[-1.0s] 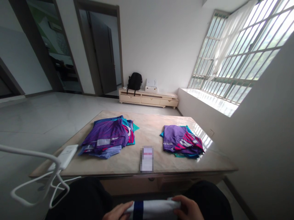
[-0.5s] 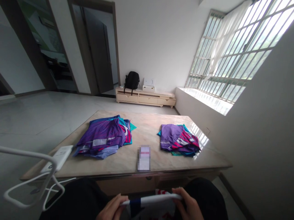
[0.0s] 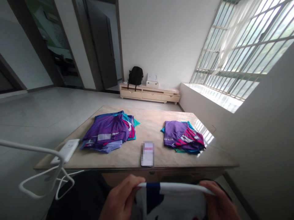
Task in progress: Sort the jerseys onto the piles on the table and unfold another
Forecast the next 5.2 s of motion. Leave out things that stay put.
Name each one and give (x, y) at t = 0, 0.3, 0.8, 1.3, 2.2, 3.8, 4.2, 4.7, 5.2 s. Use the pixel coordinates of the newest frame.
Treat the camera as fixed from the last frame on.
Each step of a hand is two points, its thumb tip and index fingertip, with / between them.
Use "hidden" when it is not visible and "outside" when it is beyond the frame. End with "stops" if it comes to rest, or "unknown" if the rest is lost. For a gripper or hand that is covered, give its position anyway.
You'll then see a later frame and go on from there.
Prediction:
white jersey with red checkers: (172, 202) (199, 151) (185, 137) stops
dark purple jersey with pink accents: (107, 130) (107, 130) (107, 130) (109, 130) (108, 133) (142, 201) (145, 193) (144, 194) (146, 196)
left hand: (143, 178)/(149, 176) (173, 108)/(173, 108) (122, 135)/(120, 131) (111, 136)/(108, 135) (102, 137)/(104, 140) unknown
right hand: (209, 188)/(204, 181) (209, 118)/(210, 116) (181, 142)/(181, 138) (174, 145)/(172, 146) (165, 160)/(162, 160) (140, 217)/(139, 210) (152, 198)/(148, 191) (144, 199)/(141, 192) (156, 189)/(151, 190)

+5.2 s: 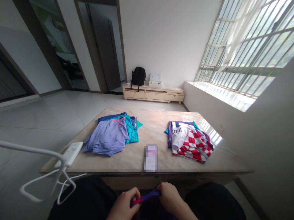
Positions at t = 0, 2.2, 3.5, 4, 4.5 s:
dark purple jersey with pink accents: (149, 205) (141, 200) (151, 202) (144, 206) (149, 201)
left hand: (139, 204)/(140, 203) (127, 182)/(130, 175) (144, 193)/(147, 201) (140, 187)/(142, 190) (134, 197)/(150, 184)
right hand: (160, 196)/(155, 198) outside unknown

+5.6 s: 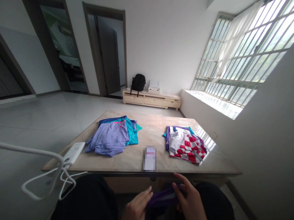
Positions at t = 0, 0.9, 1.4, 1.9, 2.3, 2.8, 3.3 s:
dark purple jersey with pink accents: (163, 201) (178, 195) (182, 197) (179, 197) (170, 200) (166, 199) (161, 197)
left hand: (142, 206)/(155, 195) (137, 204)/(143, 194) (129, 203)/(136, 202) (118, 201)/(127, 198) (111, 198)/(111, 201) unknown
right hand: (173, 183)/(172, 177) (228, 169)/(224, 167) unknown

